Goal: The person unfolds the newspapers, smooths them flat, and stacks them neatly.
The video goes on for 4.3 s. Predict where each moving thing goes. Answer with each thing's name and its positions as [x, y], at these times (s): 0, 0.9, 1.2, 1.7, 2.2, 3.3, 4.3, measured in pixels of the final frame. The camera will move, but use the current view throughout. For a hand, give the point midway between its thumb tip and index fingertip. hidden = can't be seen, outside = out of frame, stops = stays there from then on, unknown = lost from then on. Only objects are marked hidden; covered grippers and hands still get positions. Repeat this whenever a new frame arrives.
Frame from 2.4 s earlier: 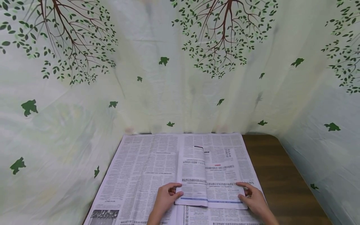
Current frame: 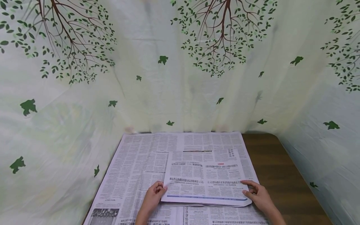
printed newspaper sheet: [205, 177] [207, 178] [206, 179] [204, 181] [204, 183] [205, 185] [205, 188]

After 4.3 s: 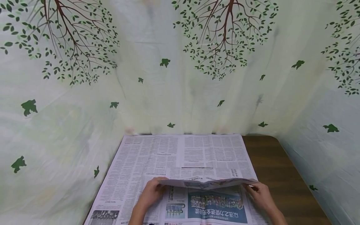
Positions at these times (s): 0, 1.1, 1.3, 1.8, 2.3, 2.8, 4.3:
printed newspaper sheet: [205, 189] [206, 187] [206, 184] [204, 179] [203, 178] stops
left hand: [164, 184] [163, 176] [162, 174] [162, 169] stops
right hand: [237, 184] [239, 180] [239, 180] [236, 178] [234, 173] stops

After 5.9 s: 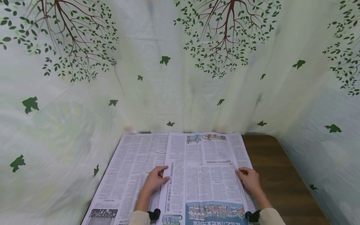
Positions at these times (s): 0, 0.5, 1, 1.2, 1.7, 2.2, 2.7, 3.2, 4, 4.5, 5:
left hand: [163, 172] [165, 173] [166, 174] [166, 174] [167, 174] [169, 176] [182, 181] [194, 184] [219, 188] [222, 187] [221, 185]
right hand: [232, 170] [232, 170] [232, 175] [233, 179] [235, 188] [233, 190] [232, 189] [228, 189] [224, 186] [223, 188] [223, 190]

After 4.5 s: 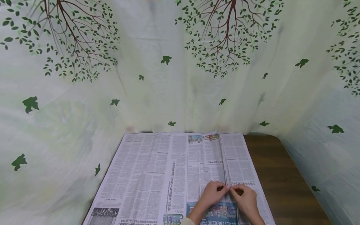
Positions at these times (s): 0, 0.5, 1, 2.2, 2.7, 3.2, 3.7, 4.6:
left hand: [224, 187] [223, 185] [223, 185] [214, 181] [215, 182] [212, 184] [201, 180] [183, 178]
right hand: [225, 188] [225, 189] [225, 189] [231, 186] [230, 183] [230, 183] [230, 184] [233, 183]

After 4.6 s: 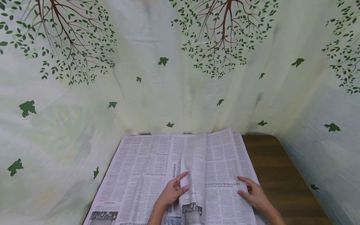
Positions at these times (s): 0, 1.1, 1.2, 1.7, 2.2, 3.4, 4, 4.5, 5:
printed newspaper sheet: [202, 177] [200, 177] [199, 177] [196, 177] [191, 177] [183, 177] [181, 177] stops
left hand: [182, 179] [162, 182] [160, 182] [151, 183] [140, 185] [120, 190] [111, 192] [105, 193] [98, 196]
right hand: [232, 184] [235, 186] [236, 186] [239, 187] [240, 188] [243, 188] [247, 188] stops

